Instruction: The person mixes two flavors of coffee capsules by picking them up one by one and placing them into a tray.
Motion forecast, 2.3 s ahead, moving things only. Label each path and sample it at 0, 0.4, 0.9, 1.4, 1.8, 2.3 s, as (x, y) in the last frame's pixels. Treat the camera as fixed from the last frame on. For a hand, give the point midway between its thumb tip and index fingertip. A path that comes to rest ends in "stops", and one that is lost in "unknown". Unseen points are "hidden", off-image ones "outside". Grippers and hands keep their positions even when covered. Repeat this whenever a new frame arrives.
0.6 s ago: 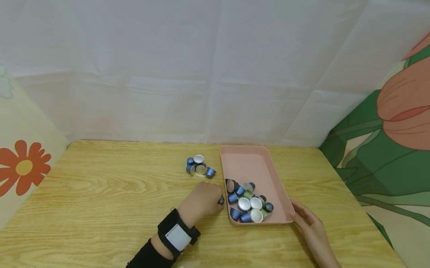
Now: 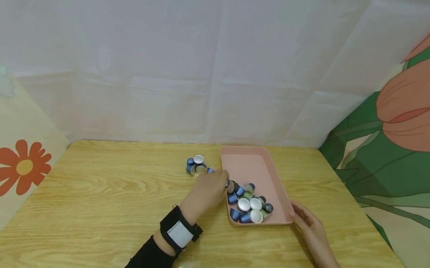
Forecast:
dark coffee capsule: (227, 184) (239, 176) (245, 176) (244, 181) stops
left hand: (234, 185) (249, 178) (254, 176) (252, 180) (246, 172) (226, 160)

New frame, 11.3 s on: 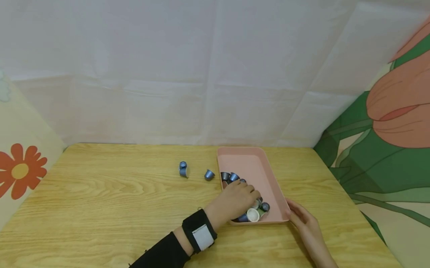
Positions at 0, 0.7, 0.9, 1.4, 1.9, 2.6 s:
blue coffee capsule: (209, 175) (209, 175) (210, 175) (212, 175) (213, 176) (217, 170)
left hand: (266, 199) (253, 180) (244, 173) (224, 169) (221, 177) (229, 171)

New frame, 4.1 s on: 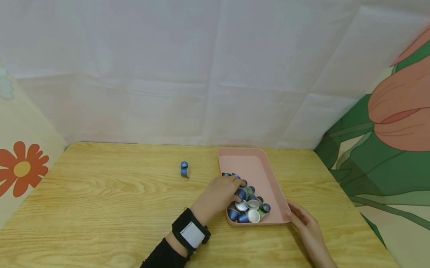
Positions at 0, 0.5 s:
left hand: (252, 192) (236, 181)

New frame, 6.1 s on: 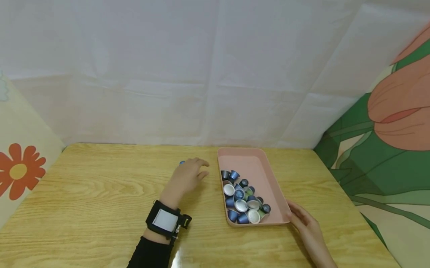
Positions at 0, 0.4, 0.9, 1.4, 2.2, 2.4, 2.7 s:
blue coffee capsule: (182, 163) (184, 165) (186, 167) (186, 171) (191, 165) (199, 169) (211, 173)
left hand: (218, 169) (205, 166) (198, 166) (196, 170) (203, 167) (211, 170) (223, 173)

